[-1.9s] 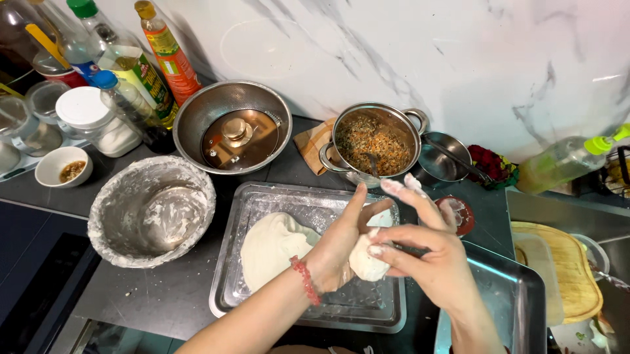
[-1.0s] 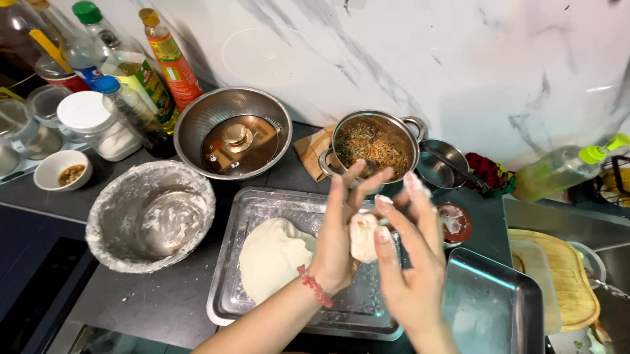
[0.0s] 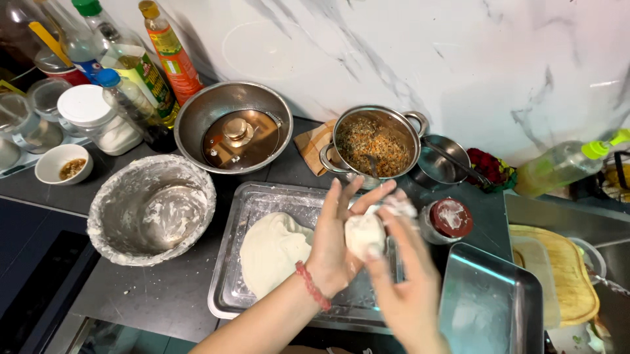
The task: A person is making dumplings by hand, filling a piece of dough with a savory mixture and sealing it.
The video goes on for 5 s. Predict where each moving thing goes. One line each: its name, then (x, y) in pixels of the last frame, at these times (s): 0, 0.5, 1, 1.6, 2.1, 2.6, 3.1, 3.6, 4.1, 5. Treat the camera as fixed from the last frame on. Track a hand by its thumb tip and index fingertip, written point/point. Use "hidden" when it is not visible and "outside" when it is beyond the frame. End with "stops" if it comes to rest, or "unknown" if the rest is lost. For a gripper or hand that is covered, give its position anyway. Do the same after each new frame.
small white filled dough ball: (364, 235) (374, 230) (375, 226) (379, 235) (379, 239) (382, 240) (380, 247) (385, 245) stops
left hand: (336, 181)/(362, 179) (352, 176)/(371, 174) (348, 185)/(337, 168) (330, 193)/(338, 189) (341, 200)/(337, 192) (349, 196)/(348, 193) (338, 196)/(330, 197) (357, 226)/(361, 218) (364, 252)/(366, 232) (381, 261)/(379, 247)
right hand: (376, 249)/(380, 216) (385, 224)/(375, 209) (376, 229)/(374, 206) (394, 222)/(384, 215) (390, 224)/(377, 217) (394, 226)/(383, 215) (397, 236)/(389, 231) (403, 234)/(386, 226) (400, 231)/(378, 222) (397, 228)/(374, 221)

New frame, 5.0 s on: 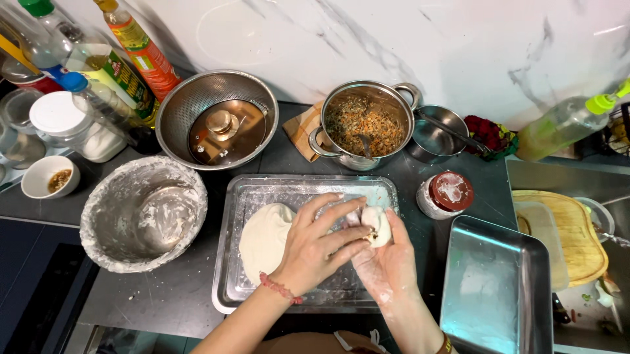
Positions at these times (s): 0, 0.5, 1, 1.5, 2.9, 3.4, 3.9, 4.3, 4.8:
left hand: (370, 245)/(367, 231) (368, 237)/(361, 229) (372, 242)/(363, 230) (368, 234)/(367, 217) (378, 228)/(366, 205) (376, 240)/(375, 223) (386, 263)/(395, 240) (378, 245)/(399, 230) (393, 261)/(397, 217)
right hand: (387, 208)/(363, 203) (379, 207)/(357, 203) (379, 205)/(355, 200) (383, 204)/(354, 200) (397, 202)/(366, 178) (401, 199)/(365, 178) (392, 203)/(343, 191) (401, 202)/(354, 194) (401, 200)/(364, 196)

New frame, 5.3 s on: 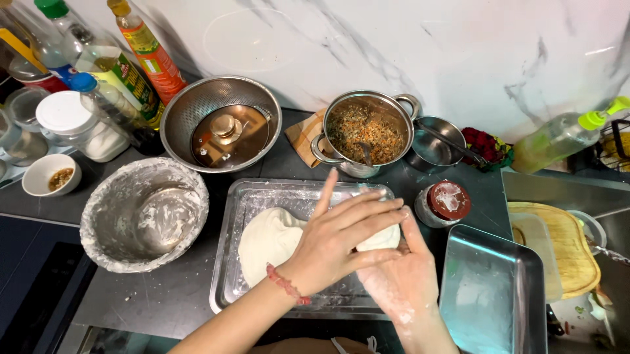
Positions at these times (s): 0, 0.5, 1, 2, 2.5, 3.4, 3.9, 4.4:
small white filled dough ball: (381, 234) (363, 211) (362, 211) (366, 210) (348, 222) (356, 235) stops
left hand: (399, 254)/(405, 214) (372, 202)/(375, 175) (376, 205)/(385, 186) (322, 167)/(339, 154) (336, 184)/(356, 185) (337, 177)/(372, 175) (344, 175)/(372, 180) (327, 186)/(372, 184)
right hand: (408, 210)/(370, 194) (382, 216)/(362, 200) (405, 212)/(363, 204) (364, 222)/(376, 191) (383, 218)/(365, 205) (356, 246)/(371, 190) (337, 238)/(342, 197) (366, 232)/(364, 191)

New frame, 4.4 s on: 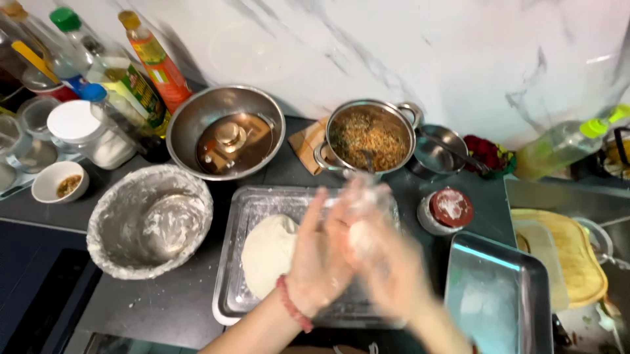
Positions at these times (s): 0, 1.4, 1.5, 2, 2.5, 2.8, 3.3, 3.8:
small white filled dough ball: (361, 238) (330, 231) (328, 226) (354, 223) (338, 227) (337, 234) (347, 239) (351, 236)
left hand: (330, 189)/(374, 187) (318, 205)/(327, 200) (312, 203)/(323, 195) (320, 189)/(344, 184) (333, 194)/(358, 191) (325, 193)/(354, 194) (348, 205)/(367, 204) (345, 199)/(361, 213)
right hand: (368, 234)/(366, 194) (367, 232)/(371, 206) (392, 217)/(387, 198) (365, 225)/(361, 198) (341, 243)/(335, 220) (343, 259)/(353, 212) (352, 250)/(352, 226) (354, 241)/(354, 230)

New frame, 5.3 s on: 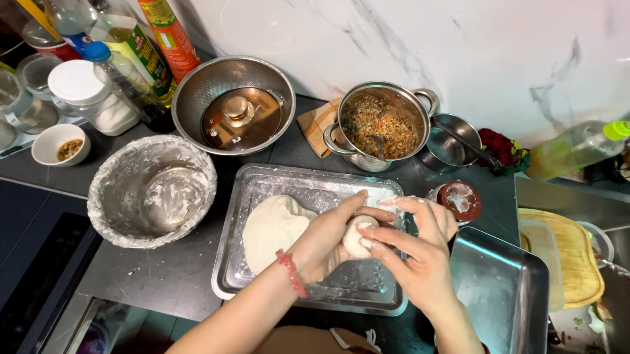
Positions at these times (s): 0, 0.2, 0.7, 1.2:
left hand: (364, 193)/(392, 220) (358, 194)/(385, 207) (355, 178)/(384, 196) (377, 231)/(401, 205)
right hand: (371, 242)/(364, 235) (375, 242)/(378, 213) (366, 241)/(344, 210) (360, 244)/(350, 212)

